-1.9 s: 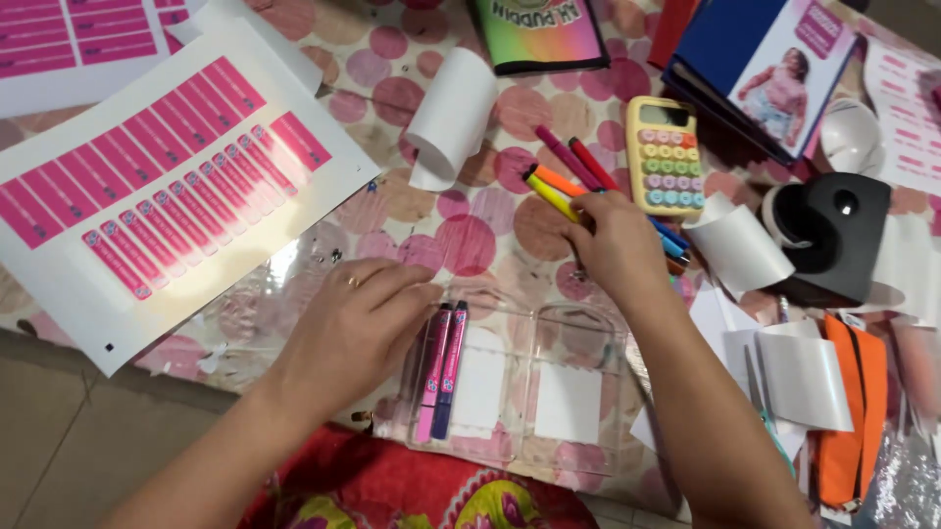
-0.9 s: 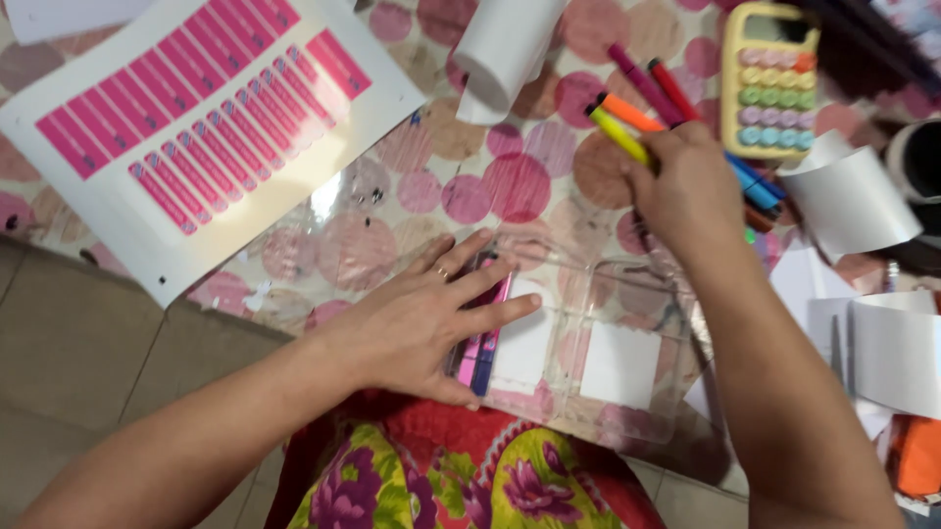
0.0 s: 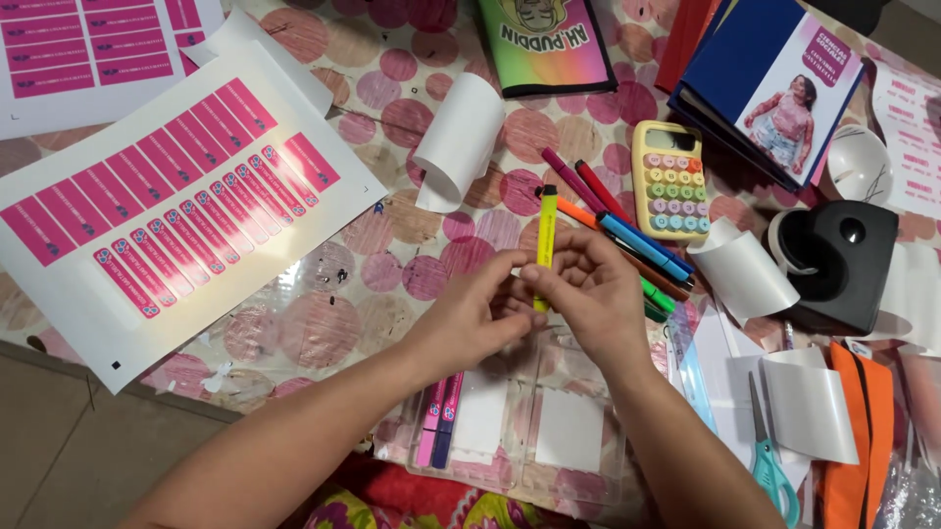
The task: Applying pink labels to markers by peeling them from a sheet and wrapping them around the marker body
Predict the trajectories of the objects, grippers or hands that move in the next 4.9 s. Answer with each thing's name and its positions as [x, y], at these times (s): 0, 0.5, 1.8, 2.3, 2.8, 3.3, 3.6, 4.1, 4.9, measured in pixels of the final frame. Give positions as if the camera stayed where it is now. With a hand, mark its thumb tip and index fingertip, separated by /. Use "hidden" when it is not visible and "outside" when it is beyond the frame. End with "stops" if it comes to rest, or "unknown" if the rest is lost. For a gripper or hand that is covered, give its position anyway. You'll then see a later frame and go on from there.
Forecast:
yellow marker: [545, 247] [547, 244] [542, 251] [544, 268] [534, 255] [496, 262] [507, 256] stops
white sheet of pink labels: [174, 209] [174, 209] [174, 209] [174, 209] [174, 209] [174, 209] [166, 204] [67, 270] [74, 248]
left hand: [534, 324]/[541, 261] [523, 302]/[543, 268] [515, 301]/[528, 272] [509, 302]/[527, 298] [490, 285]/[506, 278] [419, 264]/[434, 243] [122, 341]/outside [117, 411]/[102, 382] [148, 387]/[137, 385]
right hand: [527, 270]/[547, 242] [549, 253]/[553, 250] [561, 267]/[588, 269] [718, 249]/[712, 238] [665, 373]/[647, 343] [616, 308]/[619, 288] [321, 356]/[319, 333] [145, 376]/[115, 360] [109, 384]/[79, 380]

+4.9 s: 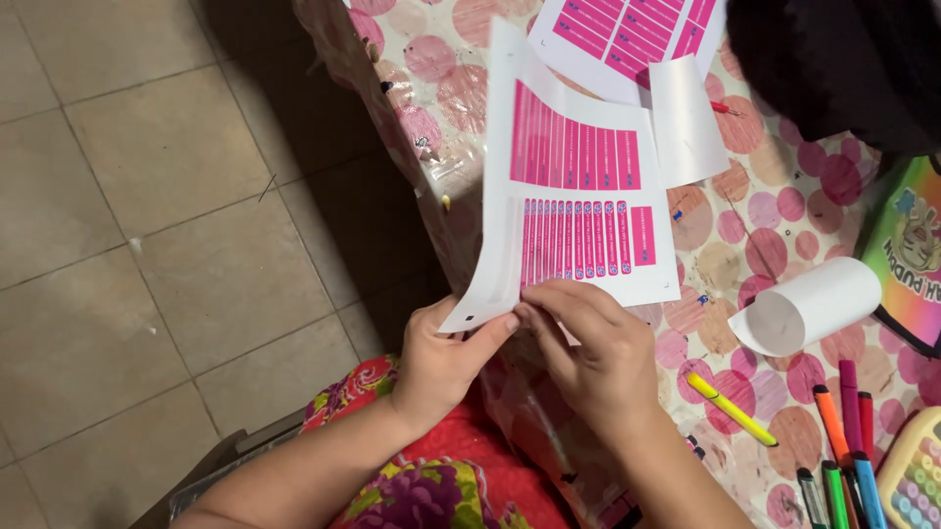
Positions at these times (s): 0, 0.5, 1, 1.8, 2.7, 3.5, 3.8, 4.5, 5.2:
white sheet of pink labels: [570, 194] [558, 205] [570, 206] [570, 213] [565, 216] [568, 215] [570, 217] stops
left hand: [516, 319]/[507, 310] [521, 325]/[525, 308] [530, 327]/[533, 312] [539, 334]/[541, 314] [543, 330]/[530, 319] [550, 339]/[550, 333] [553, 342]/[552, 331] [557, 342]/[548, 325] [548, 338]/[545, 310]
right hand: [520, 306]/[519, 293] [543, 330]/[539, 306] [553, 332]/[548, 306] [565, 328]/[554, 308] [565, 324]/[551, 316] [562, 345]/[563, 317] [564, 344]/[567, 318] [575, 331]/[562, 324] [567, 332]/[561, 319]

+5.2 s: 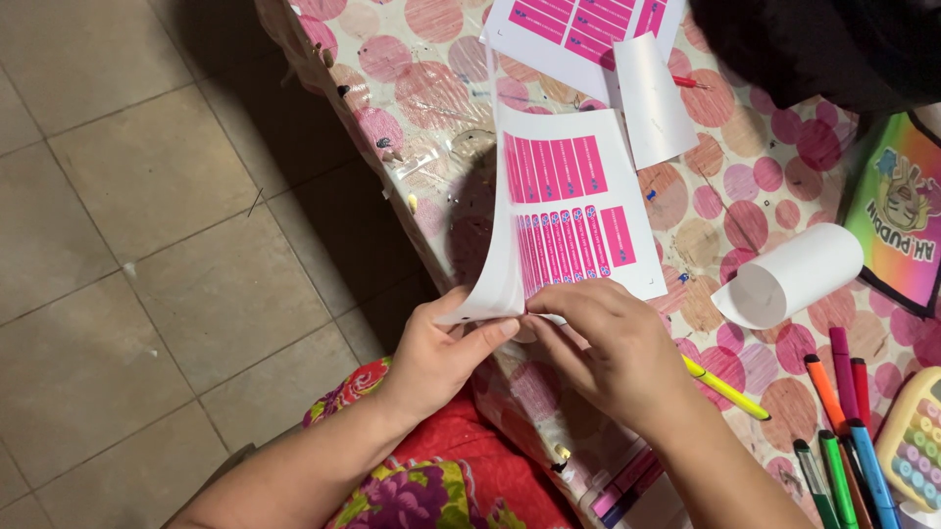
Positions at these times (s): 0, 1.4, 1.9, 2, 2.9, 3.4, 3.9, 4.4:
white sheet of pink labels: [541, 206] [547, 217] [549, 217] [549, 217] [557, 217] [558, 217] [563, 215] [553, 197]
narrow pink name label: hidden hidden hidden hidden hidden hidden [553, 298] [679, 218]
left hand: [521, 329]/[517, 301] [533, 326]/[519, 330] [536, 326]/[519, 340] [539, 329]/[517, 342] [539, 332]/[530, 332] [536, 330]/[531, 332] [537, 330]/[530, 326] [474, 286]/[473, 301]
right hand: [535, 321]/[528, 309] [550, 313]/[535, 303] [546, 318]/[540, 310] [548, 318]/[543, 309] [553, 320]/[549, 309] [560, 321]/[547, 307] [556, 314]/[549, 300] [691, 231]/[698, 214]

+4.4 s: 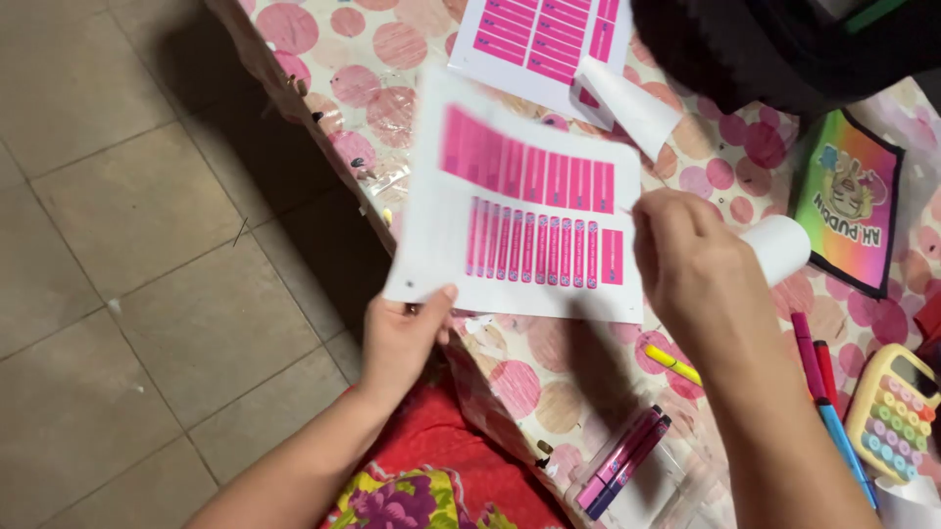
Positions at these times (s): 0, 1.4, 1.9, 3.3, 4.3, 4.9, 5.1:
yellow marker: [679, 367] [679, 367] [713, 376] [706, 374] [705, 373] [700, 372] [707, 375]
white sheet of pink labels: [522, 206] [487, 203] stops
narrow pink name label: [629, 213] [729, 464] [771, 418] [726, 377] [727, 379] [718, 380] [719, 380]
left hand: [450, 292]/[450, 306] [696, 448]/[704, 404] [674, 365]/[672, 361] [668, 367]/[668, 367] [662, 372]/[689, 364] [657, 379]/[671, 369] [639, 383]/[675, 365]
right hand: [640, 224]/[646, 209] [746, 504]/[745, 472] [735, 402]/[751, 401] [702, 367]/[740, 367] [701, 367]/[739, 372] [722, 378]/[731, 367] [755, 395]/[766, 385]

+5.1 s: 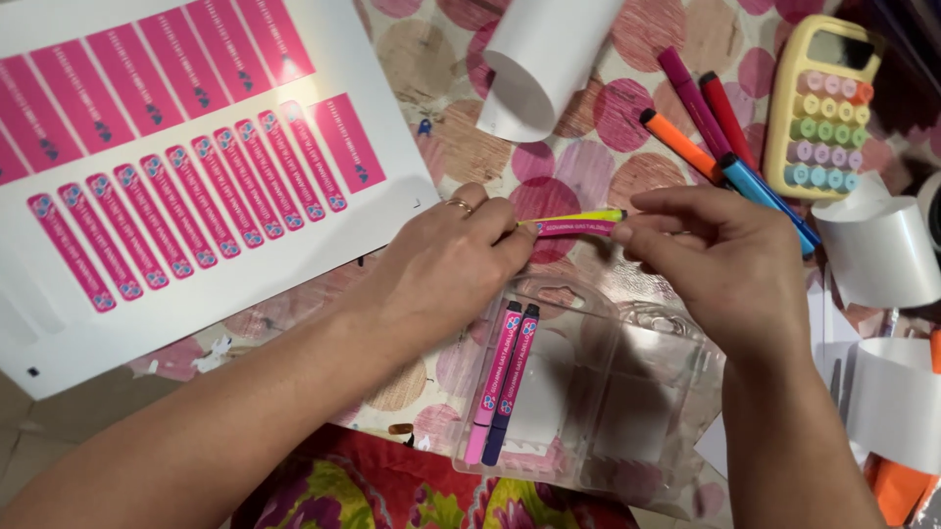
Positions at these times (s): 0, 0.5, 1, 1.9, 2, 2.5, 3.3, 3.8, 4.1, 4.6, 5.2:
left hand: [487, 279]/[516, 236] [487, 261]/[522, 235] [492, 260]/[527, 231] [501, 265]/[525, 231] [498, 304]/[523, 232] [503, 268]/[527, 229] [503, 260]/[525, 230] [489, 305]/[526, 227] [496, 296]/[524, 229] [497, 280]/[525, 227] [500, 259]/[528, 227]
right hand: [619, 229]/[633, 203] [639, 205]/[640, 217] [610, 225]/[618, 233] [617, 214]/[619, 212] [618, 213]/[618, 212] [615, 210]/[618, 211] [618, 213]/[618, 215] [619, 212]/[617, 213] [618, 211]/[616, 211] [615, 212]/[618, 212] [603, 243]/[592, 215]

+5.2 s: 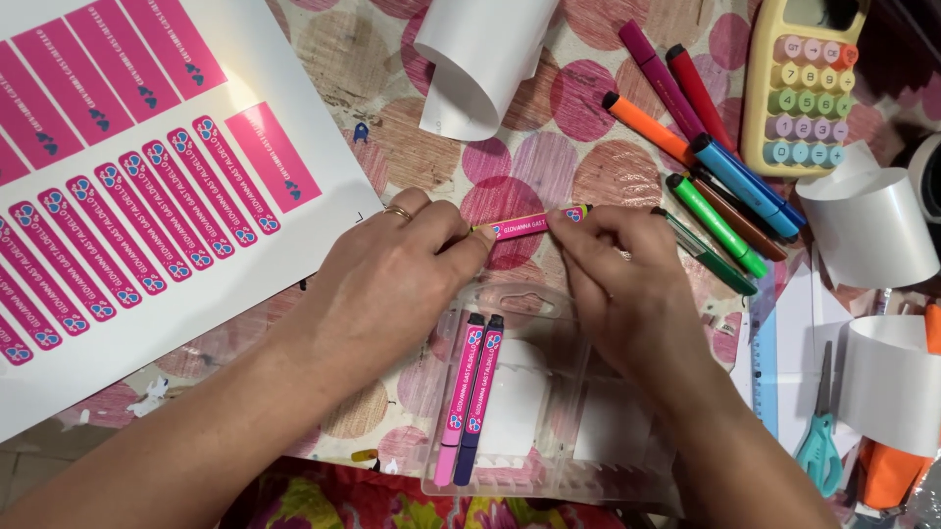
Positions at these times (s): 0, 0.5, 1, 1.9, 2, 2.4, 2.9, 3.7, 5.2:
yellow marker: [520, 225] [520, 227] [495, 231] [514, 223] [516, 221] [502, 227] [510, 229] [512, 468] [467, 495]
white sheet of pink labels: [97, 165] [97, 165] [97, 165] [97, 165] [97, 165] [97, 165] [97, 165] [97, 165] [135, 154]
narrow pink name label: [529, 223] [529, 226] [498, 231] [526, 221] [527, 219] [506, 226] [523, 227] [521, 446] [469, 471]
left hand: [457, 272]/[484, 235] [442, 266]/[472, 244] [450, 259]/[461, 233] [447, 253]/[452, 233] [437, 247]/[450, 236] [454, 249]/[449, 236] [446, 249]/[449, 233] outside/[468, 517] outside
right hand: [567, 246]/[551, 219] [564, 222]/[562, 202] [508, 233]/[501, 224] [609, 217]/[597, 197] [590, 216]/[590, 202] [524, 250]/[517, 220] [579, 251]/[559, 217] [534, 363]/[511, 350] [305, 300]/[294, 257]

